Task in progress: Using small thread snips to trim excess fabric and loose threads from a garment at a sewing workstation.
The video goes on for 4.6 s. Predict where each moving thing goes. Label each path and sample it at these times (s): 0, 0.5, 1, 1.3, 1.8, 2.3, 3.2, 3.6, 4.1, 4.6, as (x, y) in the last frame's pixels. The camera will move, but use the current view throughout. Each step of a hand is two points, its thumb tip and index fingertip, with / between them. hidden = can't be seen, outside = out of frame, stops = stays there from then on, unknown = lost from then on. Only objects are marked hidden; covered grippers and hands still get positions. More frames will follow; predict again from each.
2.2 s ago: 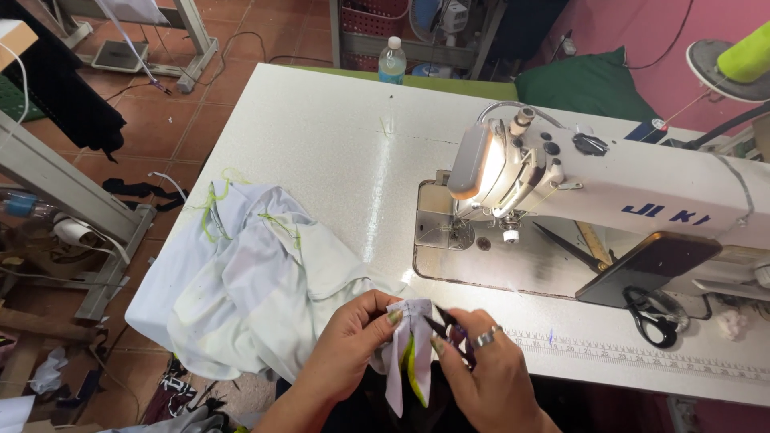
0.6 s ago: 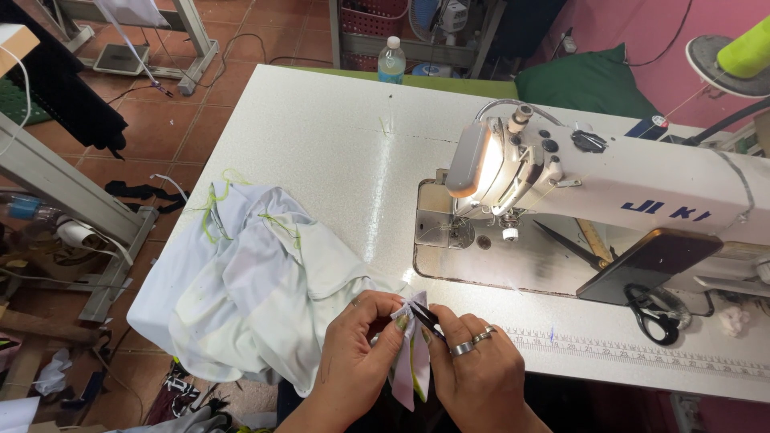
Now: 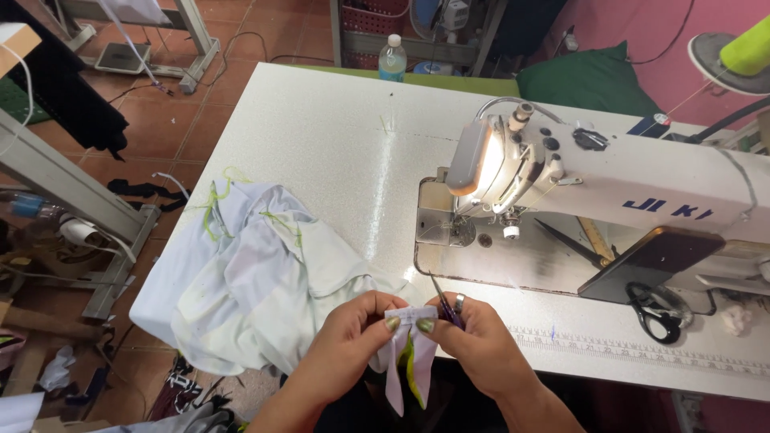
purple-handled thread snips: (449, 309) (458, 314) (439, 330) (424, 322) (446, 316) (441, 330) (425, 322) (439, 321) (425, 316) (446, 317)
left hand: (396, 324)/(407, 315) (396, 319)/(396, 319) (396, 309)/(399, 310) (397, 311)/(401, 311) (393, 324)/(397, 323) (392, 306)/(400, 307) (395, 310)/(402, 310) (395, 311)/(399, 310) (398, 314)/(403, 313) (392, 322)/(401, 316)
right hand: (422, 321)/(424, 327) (426, 323)/(434, 303) (433, 339)/(437, 315) (429, 331)/(434, 312) (426, 324)/(430, 331) (432, 337)/(439, 318) (433, 328)/(434, 311) (437, 332)/(442, 310) (436, 322)/(433, 306) (424, 328)/(421, 328)

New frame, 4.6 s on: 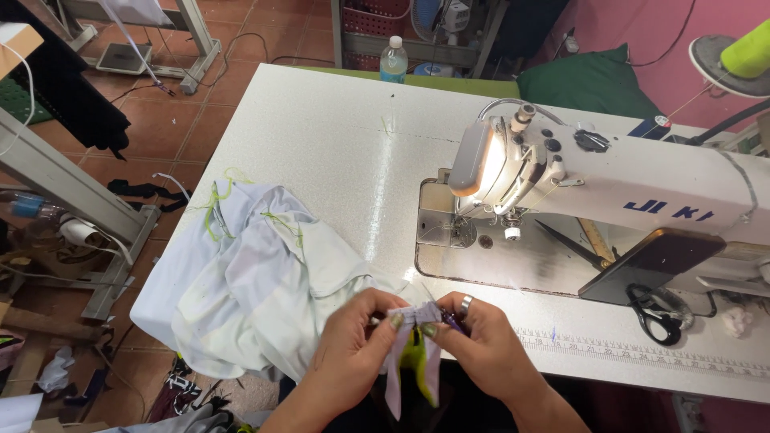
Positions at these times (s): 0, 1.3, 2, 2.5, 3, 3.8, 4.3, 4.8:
purple-handled thread snips: (449, 318) (438, 329) (441, 329) (435, 317) (457, 307) (473, 316) (440, 318) (433, 335)
left hand: (395, 321)/(404, 315) (402, 311)/(405, 314) (402, 312)/(406, 314) (408, 313)/(409, 318) (403, 311)/(404, 319) (402, 343)/(415, 332) (395, 323)/(390, 319) (389, 333)/(388, 338)
right hand: (427, 328)/(423, 328) (435, 333)/(439, 313) (436, 335)/(443, 309) (435, 323)/(442, 299) (431, 324)/(435, 327) (446, 332)/(450, 327) (405, 333)/(407, 326) (412, 334)/(412, 334)

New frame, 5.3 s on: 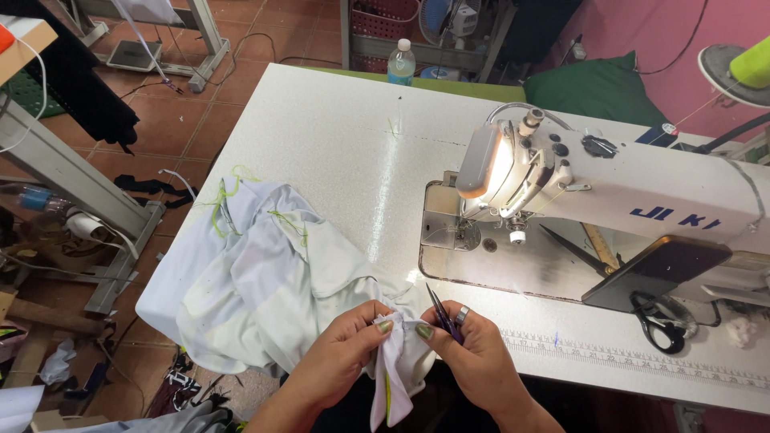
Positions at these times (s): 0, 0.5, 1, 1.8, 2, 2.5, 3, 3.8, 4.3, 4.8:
purple-handled thread snips: (445, 318) (467, 341) (470, 318) (464, 336) (463, 336) (448, 350) (424, 344) (400, 385) (430, 320) (435, 317)
left hand: (390, 324)/(399, 327) (386, 310)/(393, 310) (401, 332)/(397, 309) (399, 345)/(421, 309) (403, 344)/(409, 336) (384, 326)/(390, 323) (380, 327)/(376, 319) (360, 340)/(364, 325) (371, 339)/(382, 340) (383, 338)/(388, 336)
right hand: (423, 327)/(422, 331) (422, 345)/(444, 335) (453, 334)/(447, 335) (434, 348)/(428, 343) (436, 348)/(438, 348) (417, 351)/(417, 347) (400, 359)/(398, 358) (385, 386)/(382, 378) (408, 334)/(406, 341) (412, 333)/(409, 336)

